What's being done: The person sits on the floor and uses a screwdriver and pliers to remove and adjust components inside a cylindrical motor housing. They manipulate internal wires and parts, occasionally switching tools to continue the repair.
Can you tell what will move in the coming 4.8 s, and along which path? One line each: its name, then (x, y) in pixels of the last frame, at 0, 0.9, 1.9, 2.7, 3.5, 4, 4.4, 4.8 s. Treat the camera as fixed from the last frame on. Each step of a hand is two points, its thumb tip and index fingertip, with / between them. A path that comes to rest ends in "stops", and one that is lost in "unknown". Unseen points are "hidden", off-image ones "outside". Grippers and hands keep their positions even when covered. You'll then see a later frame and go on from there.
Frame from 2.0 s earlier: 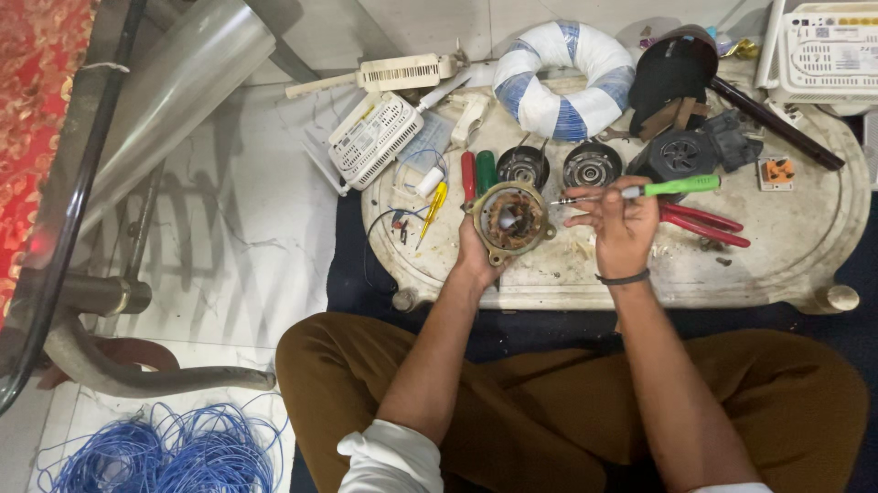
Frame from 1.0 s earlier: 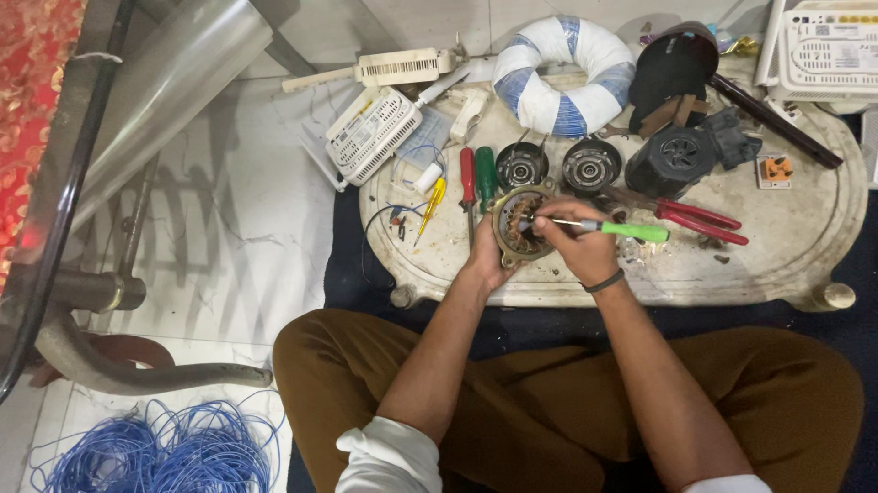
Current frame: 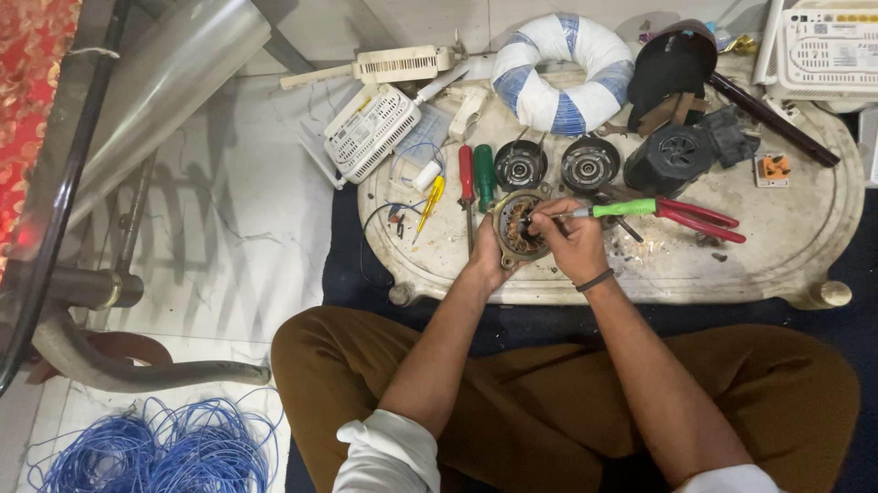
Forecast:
light green handled screwdriver: (587, 212) (588, 213) (586, 213) (585, 211) (582, 211) (587, 208) (592, 206) (550, 203)
right hand: (537, 218)/(537, 217) (539, 218)/(541, 217) (536, 222)/(539, 222) (536, 217)/(539, 216) (533, 219)/(536, 219) (538, 214)/(540, 219) (568, 200)/(555, 194) (523, 226)/(534, 223)

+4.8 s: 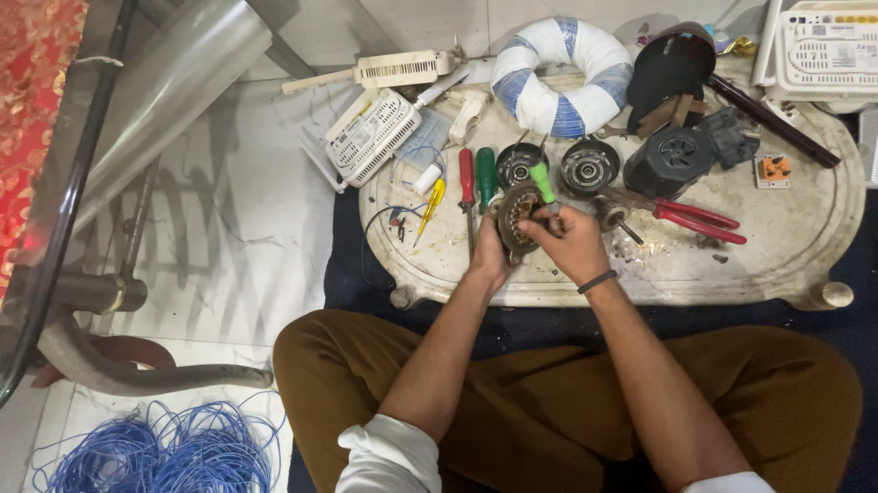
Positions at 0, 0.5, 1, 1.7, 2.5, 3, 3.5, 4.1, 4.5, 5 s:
light green handled screwdriver: (551, 204) (542, 204) (543, 209) (543, 220) (557, 204) (538, 211) (549, 199) (535, 215) (540, 211) (559, 201)
right hand: (525, 228)/(536, 225) (532, 219)/(529, 220) (531, 222)/(525, 214) (532, 227)/(543, 223) (537, 214)/(549, 220) (520, 229)/(533, 230) (525, 226)/(533, 226) (531, 231)/(539, 226) (531, 227)/(546, 209) (548, 209)/(557, 221)

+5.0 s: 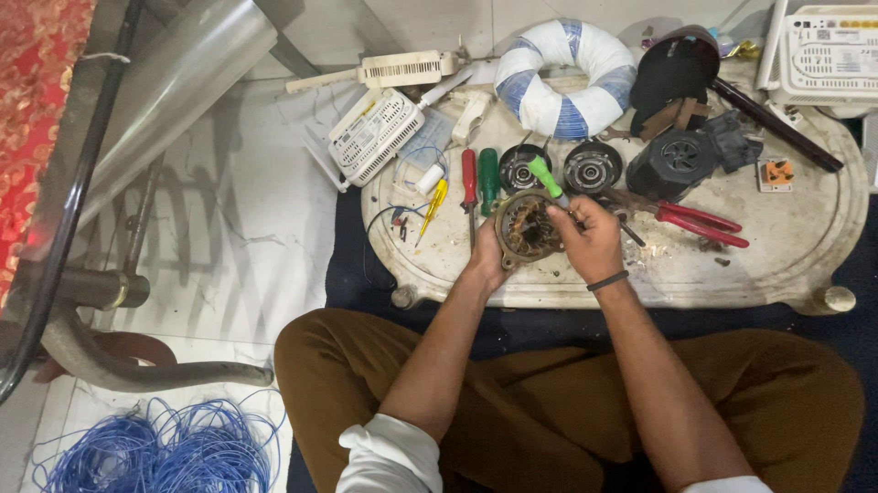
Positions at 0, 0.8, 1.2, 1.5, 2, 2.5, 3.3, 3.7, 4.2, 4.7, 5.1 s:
light green handled screwdriver: (562, 201) (550, 213) (549, 211) (553, 213) (565, 205) (553, 200) (538, 213) (536, 228) (576, 202) (567, 201) (555, 208)
right hand: (550, 209)/(560, 222) (541, 222)/(544, 205) (542, 218)/(544, 201) (544, 221)/(542, 208) (550, 213)/(552, 200) (543, 215)/(546, 228) (539, 230)/(544, 223) (540, 237)/(547, 229) (561, 213)/(559, 213) (547, 214)/(550, 192) (539, 219)/(539, 215)

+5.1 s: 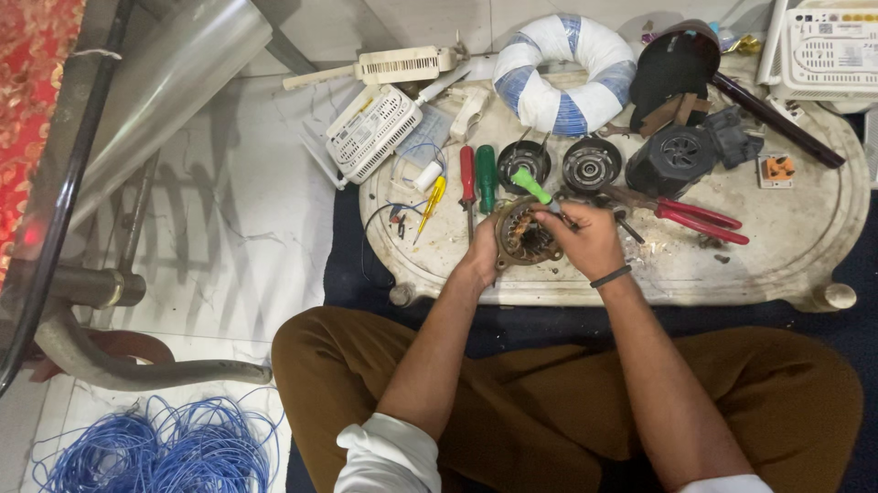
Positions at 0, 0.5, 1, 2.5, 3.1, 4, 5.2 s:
round motor housing with copper windings: (527, 231) (529, 235) (517, 223) (517, 221) (514, 219) (517, 221) (506, 212)
light green handled screwdriver: (554, 207) (557, 201) (549, 223) (581, 183) (576, 183) (577, 182) (597, 187)
left hand: (498, 211)/(528, 209) (502, 216)/(530, 217) (489, 205)/(519, 199) (488, 204)/(520, 196) (480, 204)/(515, 196) (483, 206)/(517, 200) (471, 204)/(497, 192)
right hand: (538, 218)/(538, 214) (546, 213)/(546, 215) (530, 234)/(537, 216) (573, 193)/(556, 197) (571, 194)/(554, 202) (574, 196)/(555, 199) (588, 196)/(567, 207)

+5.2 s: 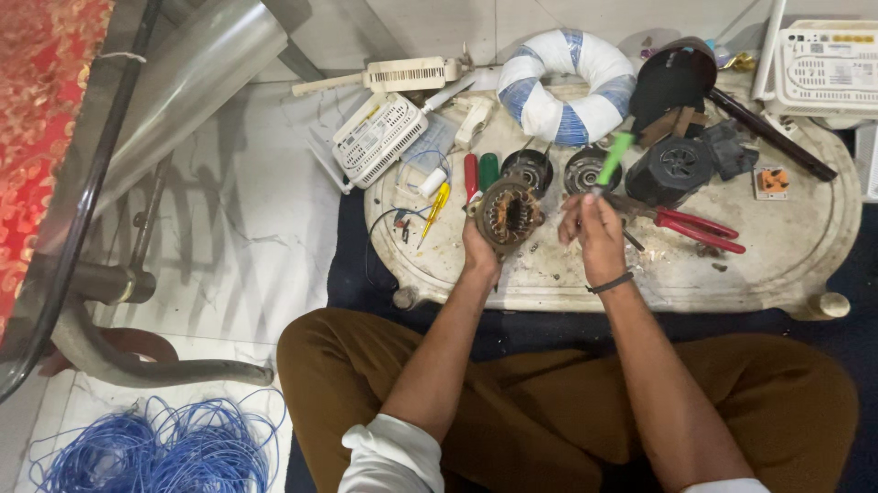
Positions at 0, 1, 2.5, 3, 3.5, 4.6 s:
light green handled screwdriver: (598, 190) (590, 206) (609, 200) (600, 203) (600, 193) (583, 219)
left hand: (473, 207)/(499, 195) (474, 204)/(498, 192) (473, 202)/(509, 193) (471, 206)/(506, 195) (479, 204)/(518, 197) (512, 205)/(498, 196)
right hand: (590, 199)/(568, 209) (564, 207)/(560, 206) (585, 197)/(569, 205) (575, 201)/(563, 211) (583, 196)/(568, 212) (565, 202)/(550, 197)

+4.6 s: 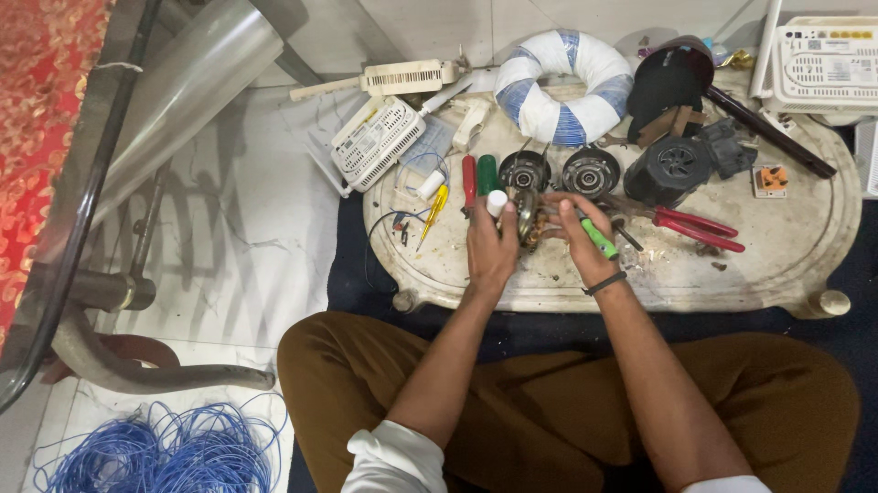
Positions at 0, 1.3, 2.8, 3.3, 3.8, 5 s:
round motor housing with copper windings: (521, 219) (527, 238) (534, 251) (539, 258) (548, 256) (548, 256)
light green handled screwdriver: (580, 219) (566, 243) (564, 242) (573, 238) (573, 218) (534, 191)
left hand: (510, 206)/(496, 197) (537, 261)/(510, 210) (517, 263)/(513, 216) (528, 263)/(530, 218) (556, 257)/(578, 220) (529, 219)/(539, 191)
right hand: (562, 202)/(548, 198) (537, 249)/(546, 222) (541, 236)/(550, 220) (554, 230)/(558, 211) (570, 229)/(594, 171) (601, 211)/(591, 212)

